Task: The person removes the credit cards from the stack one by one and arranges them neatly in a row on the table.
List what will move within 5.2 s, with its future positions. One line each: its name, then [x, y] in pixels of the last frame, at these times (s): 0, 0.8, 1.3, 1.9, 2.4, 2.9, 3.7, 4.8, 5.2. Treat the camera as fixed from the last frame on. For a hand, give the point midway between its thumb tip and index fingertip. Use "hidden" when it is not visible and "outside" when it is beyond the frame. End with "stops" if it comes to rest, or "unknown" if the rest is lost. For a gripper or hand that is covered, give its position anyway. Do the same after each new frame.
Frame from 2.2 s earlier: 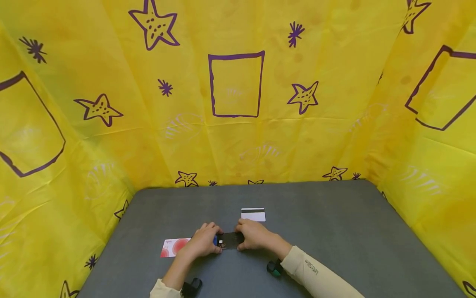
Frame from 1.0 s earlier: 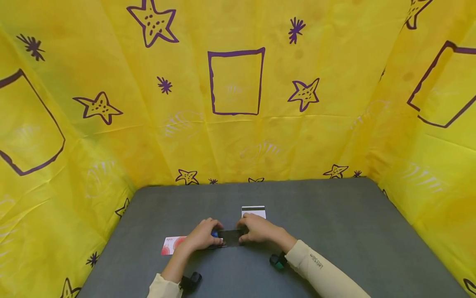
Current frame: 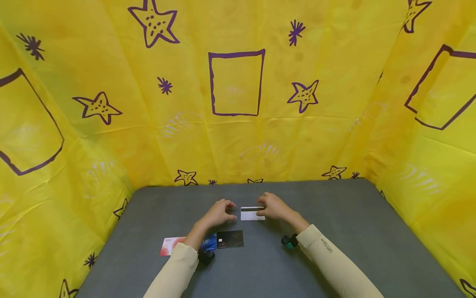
left hand: [233, 215] [246, 214] [246, 216] [246, 215] [245, 213] [244, 213] [243, 213] [240, 221] [241, 225]
right hand: [254, 211] [256, 216] [256, 216] [255, 215] [255, 214] [254, 213] [253, 213] [253, 220] [254, 224]

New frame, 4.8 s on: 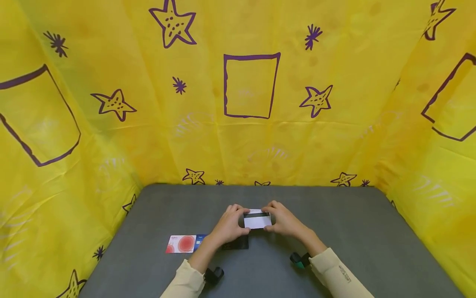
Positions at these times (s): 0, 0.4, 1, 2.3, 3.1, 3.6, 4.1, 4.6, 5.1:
white card with black magnetic stripe: [257, 220] [258, 224] [259, 228] [261, 237] stops
left hand: [247, 223] [248, 227] [249, 230] [250, 241] [251, 243] [250, 244] [250, 244] [248, 228] [247, 220]
right hand: [261, 223] [262, 226] [264, 230] [264, 240] [266, 242] [264, 244] [265, 243] [266, 230] [265, 222]

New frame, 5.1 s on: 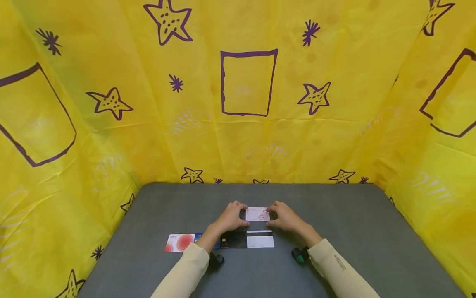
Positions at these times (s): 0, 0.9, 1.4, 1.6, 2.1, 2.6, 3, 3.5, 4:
left hand: [246, 218] [250, 216] [250, 217] [250, 217] [250, 216] [250, 215] [249, 213] [250, 210] [253, 211]
right hand: [264, 220] [262, 217] [261, 218] [261, 217] [262, 217] [261, 216] [261, 214] [262, 211] [265, 210]

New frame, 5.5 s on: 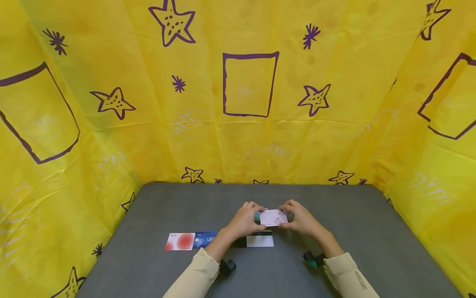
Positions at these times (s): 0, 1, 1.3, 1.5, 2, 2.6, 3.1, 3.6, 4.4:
pale pink patterned card: [273, 218] [281, 227] [282, 230] [283, 231] [285, 234] [284, 238] stops
left hand: [264, 221] [270, 232] [272, 235] [273, 236] [275, 239] [274, 242] [273, 240] [259, 222] [248, 214]
right hand: [276, 221] [285, 230] [286, 233] [287, 235] [290, 238] [290, 241] [288, 241] [284, 226] [269, 215]

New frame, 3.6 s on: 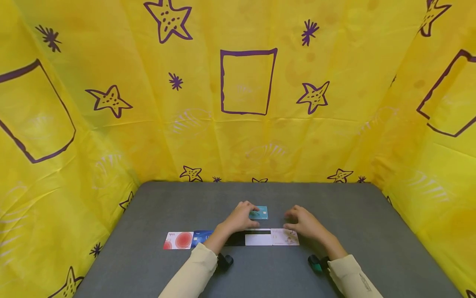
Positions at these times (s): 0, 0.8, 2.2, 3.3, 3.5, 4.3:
left hand: [257, 220] [246, 213] [249, 215] [249, 215] [250, 216] [255, 214]
right hand: [283, 225] [268, 214] [258, 215] [260, 215] [261, 216] [266, 214]

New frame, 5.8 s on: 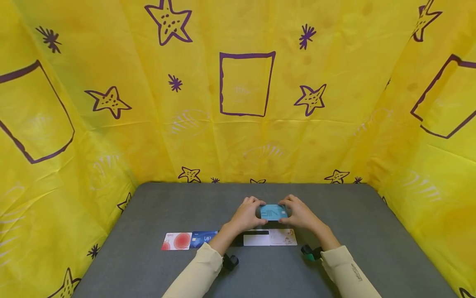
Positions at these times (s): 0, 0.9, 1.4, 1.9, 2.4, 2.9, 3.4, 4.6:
teal credit card: [273, 212] [283, 219] [290, 226] [298, 230] [304, 233] [309, 234] stops
left hand: [265, 215] [274, 223] [281, 229] [288, 234] [295, 236] [299, 238] [299, 241] [293, 235]
right hand: [277, 215] [287, 223] [293, 228] [301, 234] [307, 236] [313, 239] [312, 241] [310, 236]

